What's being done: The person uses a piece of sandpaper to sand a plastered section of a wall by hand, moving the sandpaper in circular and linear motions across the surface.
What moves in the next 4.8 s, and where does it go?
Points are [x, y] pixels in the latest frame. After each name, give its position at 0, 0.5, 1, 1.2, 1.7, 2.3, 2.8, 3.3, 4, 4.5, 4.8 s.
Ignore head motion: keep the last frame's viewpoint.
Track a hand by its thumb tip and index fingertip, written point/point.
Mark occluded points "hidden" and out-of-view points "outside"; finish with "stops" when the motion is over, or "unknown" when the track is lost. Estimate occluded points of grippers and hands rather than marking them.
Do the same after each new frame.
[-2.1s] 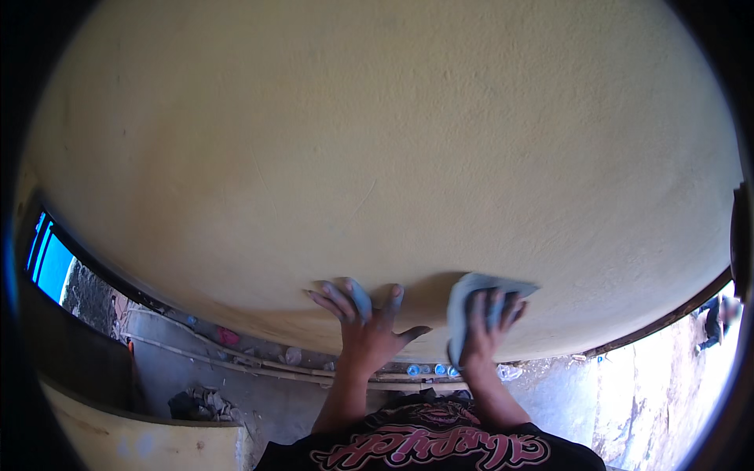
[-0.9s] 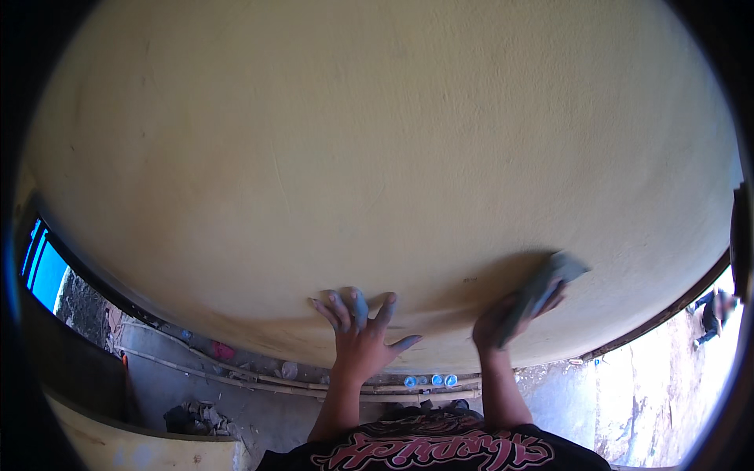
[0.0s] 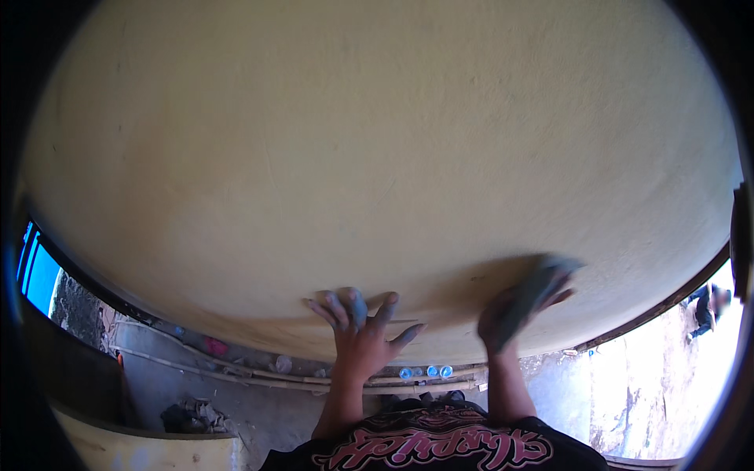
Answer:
folded gray sandpaper sheet: [536, 291] [587, 293] [501, 293] [481, 294] [496, 298] [457, 308] [578, 289] [515, 292] [530, 288] [504, 285] [487, 287]
left hand: [415, 327]/[393, 291] [418, 324]/[395, 290] [420, 329]/[398, 291] [416, 330]/[395, 293] [418, 332]/[394, 292] [413, 338]/[391, 298] [411, 339]/[382, 296] [420, 339]/[382, 297] [410, 348]/[351, 304] [426, 338]/[378, 295] [424, 345]/[384, 296]
right hand: [507, 288]/[538, 268] [534, 281]/[564, 271] [462, 303]/[490, 273] [443, 302]/[476, 271] [459, 306]/[479, 267] [448, 312]/[441, 285] [503, 285]/[536, 257] [483, 301]/[498, 275] [504, 288]/[531, 259] [465, 297]/[500, 270] [461, 296]/[484, 265]

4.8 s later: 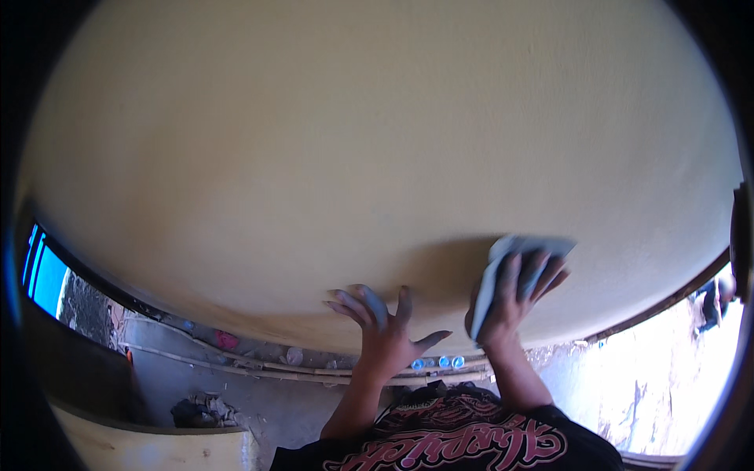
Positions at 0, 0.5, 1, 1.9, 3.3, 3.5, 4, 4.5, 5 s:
folded gray sandpaper sheet: [514, 276] [503, 277] [489, 299] [526, 288] [448, 298] [577, 277] [477, 296] [476, 293] [600, 277]
left hand: [445, 337]/[405, 286] [432, 337]/[404, 289] [428, 335]/[400, 289] [426, 335]/[395, 289] [435, 320]/[413, 281] [449, 319]/[432, 284] [445, 318]/[431, 283] [441, 318]/[425, 282] [441, 319]/[424, 285]
right hand: [485, 285]/[512, 252] [464, 295]/[502, 261] [479, 303]/[498, 280] [523, 286]/[531, 266] [466, 302]/[452, 283] [536, 274]/[578, 257] [475, 304]/[480, 281] [475, 299]/[470, 279] [545, 277]/[566, 256]

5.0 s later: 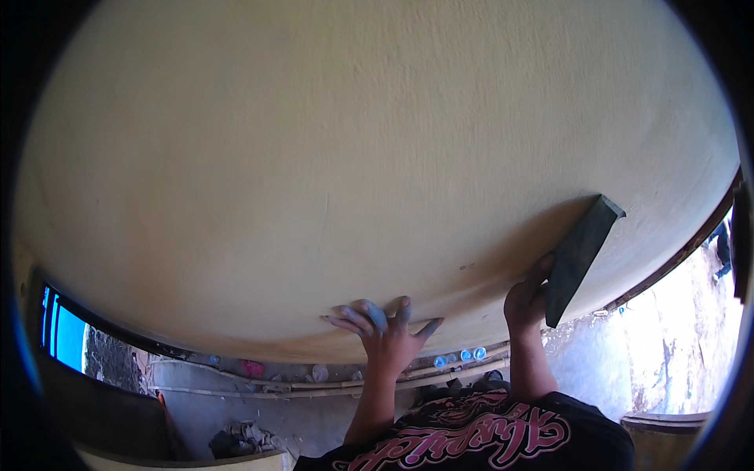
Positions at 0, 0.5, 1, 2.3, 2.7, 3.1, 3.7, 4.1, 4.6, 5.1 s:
folded gray sandpaper sheet: [581, 257] [517, 262] [462, 288] [570, 266] [581, 273] [573, 273] [487, 285] [492, 278] [478, 283] [532, 264]
right hand: [523, 266]/[540, 241] [496, 275]/[499, 255] [462, 302]/[467, 279] [511, 277]/[543, 255] [515, 288]/[538, 260] [515, 279]/[535, 256] [465, 297]/[478, 271] [485, 280]/[499, 256] [454, 297]/[463, 272] [488, 266]/[517, 237]

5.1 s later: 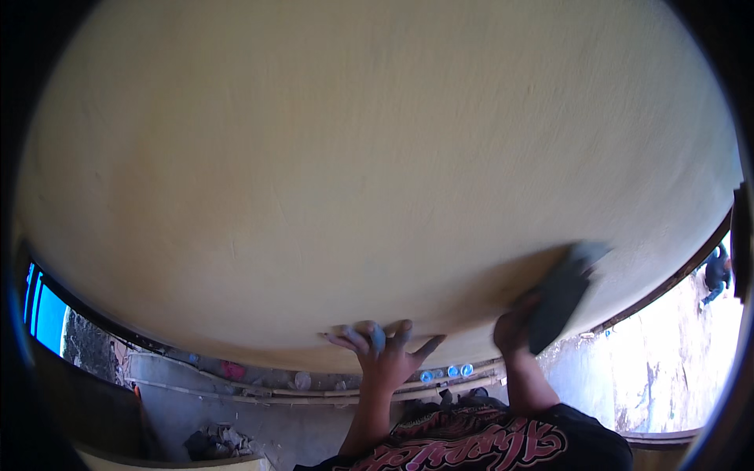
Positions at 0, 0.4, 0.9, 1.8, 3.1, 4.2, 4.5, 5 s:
folded gray sandpaper sheet: [562, 294] [555, 294] [563, 303] [595, 288] [634, 268] [559, 302] [483, 313] [533, 302]
left hand: [436, 340]/[411, 315] [431, 339]/[406, 314] [447, 347]/[420, 317] [534, 338]/[510, 306] [535, 328]/[499, 305] [437, 350]/[422, 316] [414, 349]/[402, 321] [415, 351]/[395, 323]
right hand: [519, 294]/[550, 267] [509, 298]/[527, 268] [522, 304]/[543, 279] [585, 292]/[602, 272] [596, 285]/[614, 264] [511, 306]/[546, 281] [464, 322]/[481, 304] [487, 317]/[523, 289]

